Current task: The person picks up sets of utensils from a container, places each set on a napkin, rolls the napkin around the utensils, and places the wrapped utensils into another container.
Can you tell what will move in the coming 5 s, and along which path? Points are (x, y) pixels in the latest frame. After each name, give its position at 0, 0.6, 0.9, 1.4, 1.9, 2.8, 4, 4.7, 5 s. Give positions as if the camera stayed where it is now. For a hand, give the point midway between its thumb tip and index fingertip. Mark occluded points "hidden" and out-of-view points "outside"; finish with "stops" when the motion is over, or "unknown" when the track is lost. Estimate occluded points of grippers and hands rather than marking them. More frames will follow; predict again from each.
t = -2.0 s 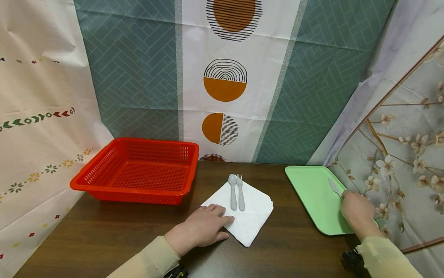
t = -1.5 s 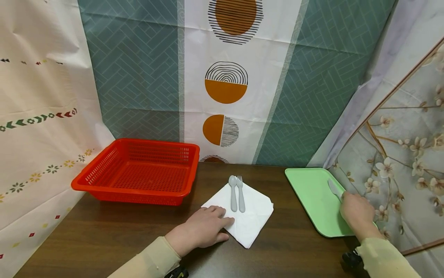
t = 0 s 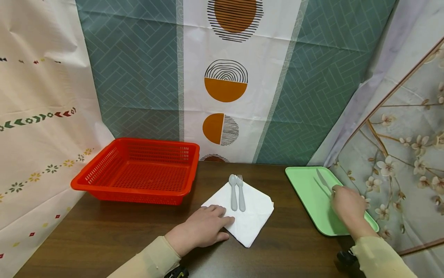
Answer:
gray plastic knife: (329, 188) (320, 185) (316, 184) (309, 183) (299, 182) (282, 182) (260, 184) (255, 188) (253, 190)
right hand: (333, 193) (323, 190) (318, 189) (310, 188) (300, 188) (284, 188) (262, 189) (256, 191) (254, 192)

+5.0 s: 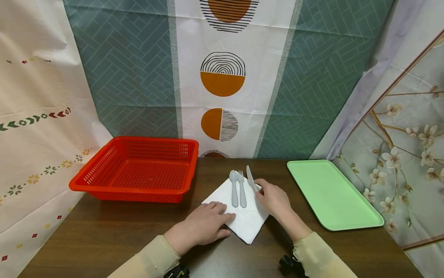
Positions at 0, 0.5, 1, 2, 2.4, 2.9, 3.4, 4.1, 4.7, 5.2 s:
right hand: (255, 188) (252, 189) (250, 190) (249, 189) (247, 191) (248, 191) (252, 197) (255, 210) (256, 227) (257, 224)

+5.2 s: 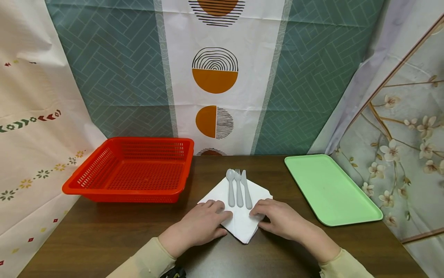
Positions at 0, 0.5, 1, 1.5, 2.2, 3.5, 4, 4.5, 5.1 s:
white paper napkin: (237, 208) (236, 208) (237, 208) (238, 207) (238, 202) (238, 197) stops
left hand: (225, 226) (225, 226) (226, 225) (225, 218) (222, 208) (222, 199) (221, 199) (221, 197) (225, 193)
right hand: (254, 222) (255, 220) (257, 214) (254, 212) (253, 212) (252, 199) stops

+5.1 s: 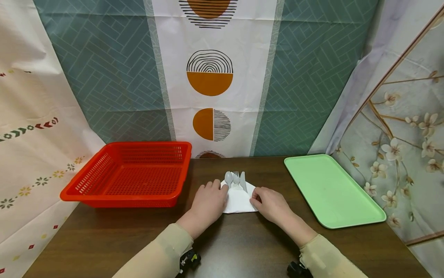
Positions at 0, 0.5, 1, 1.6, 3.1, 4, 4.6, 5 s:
left hand: (223, 196) (234, 211) (238, 218) stops
right hand: (251, 202) (251, 202) (251, 202) (251, 203) (261, 209) (267, 203) (265, 206) (265, 208)

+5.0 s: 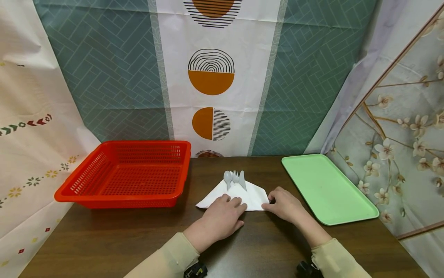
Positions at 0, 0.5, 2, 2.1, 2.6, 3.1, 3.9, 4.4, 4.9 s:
left hand: (241, 216) (242, 217) (242, 216) (242, 216) (242, 214) (242, 214) (242, 219) (236, 221) (232, 220)
right hand: (264, 206) (261, 200) (252, 204) (251, 204) (247, 205) (246, 205) (244, 206) stops

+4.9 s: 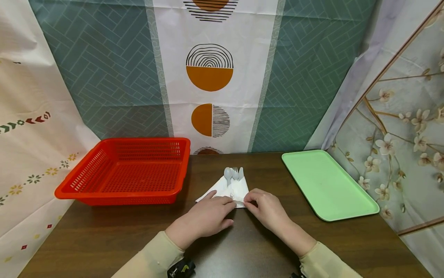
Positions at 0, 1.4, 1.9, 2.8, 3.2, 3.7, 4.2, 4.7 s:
right hand: (243, 205) (241, 205) (242, 207) (245, 208) (248, 209) (251, 211) (253, 209) (249, 202)

